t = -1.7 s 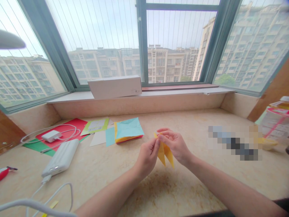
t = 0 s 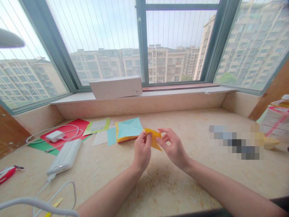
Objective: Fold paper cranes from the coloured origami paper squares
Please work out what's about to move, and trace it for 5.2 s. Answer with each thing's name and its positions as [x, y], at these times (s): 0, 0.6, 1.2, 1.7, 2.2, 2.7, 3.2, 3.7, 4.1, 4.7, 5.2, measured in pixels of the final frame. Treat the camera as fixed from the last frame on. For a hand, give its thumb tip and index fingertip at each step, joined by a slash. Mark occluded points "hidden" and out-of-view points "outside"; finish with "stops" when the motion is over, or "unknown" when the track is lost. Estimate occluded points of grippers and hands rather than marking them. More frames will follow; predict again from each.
yellow origami paper: [154, 137] [154, 137] [153, 138] [151, 138] [153, 137] [153, 137] [155, 135] [155, 135] [155, 135] [155, 134] [158, 131]
left hand: [152, 133]/[153, 137] [159, 137]/[155, 137] [154, 135]/[151, 137] [147, 131]/[149, 136] [145, 131]/[151, 135] [148, 131]/[151, 134] [147, 131]/[152, 132] [147, 130]/[149, 129] [147, 130]/[149, 132] [144, 129]/[148, 128] [146, 128]/[142, 126]
right hand: [158, 139]/[157, 132] [161, 137]/[158, 137] [161, 140]/[155, 137] [156, 144]/[152, 135] [160, 141]/[152, 138] [157, 138]/[159, 133] [158, 138]/[159, 130] [157, 138]/[158, 136] [159, 137]/[157, 136] [160, 137]/[158, 137] [162, 132]/[164, 128]

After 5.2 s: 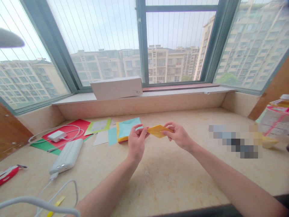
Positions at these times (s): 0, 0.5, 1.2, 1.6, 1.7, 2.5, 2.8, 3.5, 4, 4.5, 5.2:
yellow origami paper: [158, 131] [160, 133] [162, 118] [151, 128] [152, 130] [156, 136] [155, 134] [156, 134] [157, 133] [157, 133] [161, 141]
left hand: [147, 128]/[143, 125] [153, 131]/[153, 137] [146, 126]/[151, 130] [150, 130]/[152, 129] [150, 130]/[152, 129] [158, 137]/[155, 128] [160, 138]/[154, 128] [163, 141]/[160, 134] [164, 140]/[161, 134] [163, 139]/[164, 138] [164, 141]/[166, 147]
right hand: [163, 131]/[164, 128] [165, 129]/[166, 127] [171, 123]/[169, 120] [158, 145]/[151, 141] [161, 137]/[156, 133] [162, 138]/[157, 138] [163, 139]/[158, 139] [160, 138]/[161, 131] [161, 136]/[161, 130] [161, 135]/[162, 130] [161, 138]/[158, 137]

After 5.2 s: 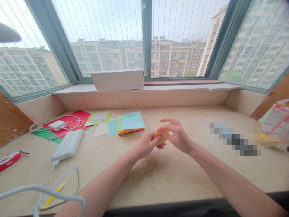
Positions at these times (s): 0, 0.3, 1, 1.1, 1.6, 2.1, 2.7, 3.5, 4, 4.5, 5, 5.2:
yellow origami paper: [161, 135] [160, 133] [160, 134] [160, 132] [160, 128] [160, 130] [160, 130] [157, 127] [156, 126] [154, 126] stops
left hand: [165, 136]/[166, 142] [164, 135]/[165, 140] [160, 131]/[165, 137] [161, 131]/[166, 136] [161, 131]/[167, 137] [160, 130]/[163, 131] [160, 130]/[161, 132] [160, 132]/[160, 130] [159, 131]/[158, 130] [159, 131]/[158, 128] [157, 129]/[157, 127] [154, 127]/[157, 127]
right hand: [162, 132]/[159, 131] [163, 132]/[160, 134] [164, 132]/[160, 132] [164, 130]/[160, 128] [163, 126]/[161, 121] [162, 128]/[162, 120] [162, 128]/[162, 122] [160, 130]/[160, 126] [160, 129]/[164, 123] [159, 131]/[159, 130] [160, 134]/[156, 131] [159, 134]/[156, 131]

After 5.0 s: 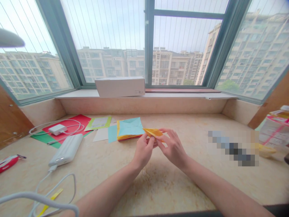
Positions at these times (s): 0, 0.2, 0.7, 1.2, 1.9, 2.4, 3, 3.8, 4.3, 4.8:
yellow origami paper: [154, 133] [153, 133] [155, 134] [155, 134] [158, 136] [162, 137] [161, 139] [156, 132] stops
left hand: [157, 135]/[157, 133] [155, 134]/[157, 133] [159, 137]/[161, 137] [159, 137]/[160, 138] [158, 135]/[156, 134] [156, 134]/[160, 134] [160, 138]/[159, 139] [158, 136]/[149, 132] [159, 139]/[154, 138] [158, 136]/[153, 136]
right hand: [159, 141]/[156, 138] [159, 140]/[156, 138] [161, 137]/[158, 136] [161, 137]/[159, 136] [160, 135]/[156, 136] [162, 135]/[160, 133] [160, 138]/[159, 138] [159, 139]/[159, 139] [160, 136]/[163, 134] [161, 137]/[160, 128]

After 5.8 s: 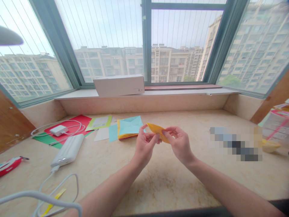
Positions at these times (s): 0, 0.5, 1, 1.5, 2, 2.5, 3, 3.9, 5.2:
left hand: [160, 135]/[153, 130] [160, 135]/[158, 134] [161, 136]/[159, 137] [160, 135]/[159, 136] [160, 135]/[158, 135] [159, 135]/[158, 136] [159, 135]/[160, 134] [158, 136]/[160, 139] [158, 136]/[160, 136]
right hand: [163, 132]/[164, 132] [163, 136]/[159, 134] [160, 134]/[160, 135] [161, 136]/[160, 135] [162, 139]/[158, 137] [160, 137]/[157, 134] [160, 138]/[156, 133] [159, 140]/[153, 135] [160, 136]/[156, 136]

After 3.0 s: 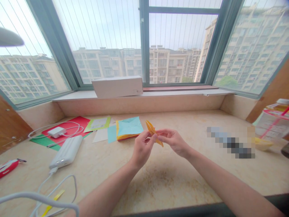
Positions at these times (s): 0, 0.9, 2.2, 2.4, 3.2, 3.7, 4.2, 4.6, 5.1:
left hand: [157, 136]/[158, 134] [156, 136]/[159, 140] [156, 136]/[158, 136] [157, 135]/[158, 135] [152, 131]/[153, 131] [156, 135]/[156, 130] stops

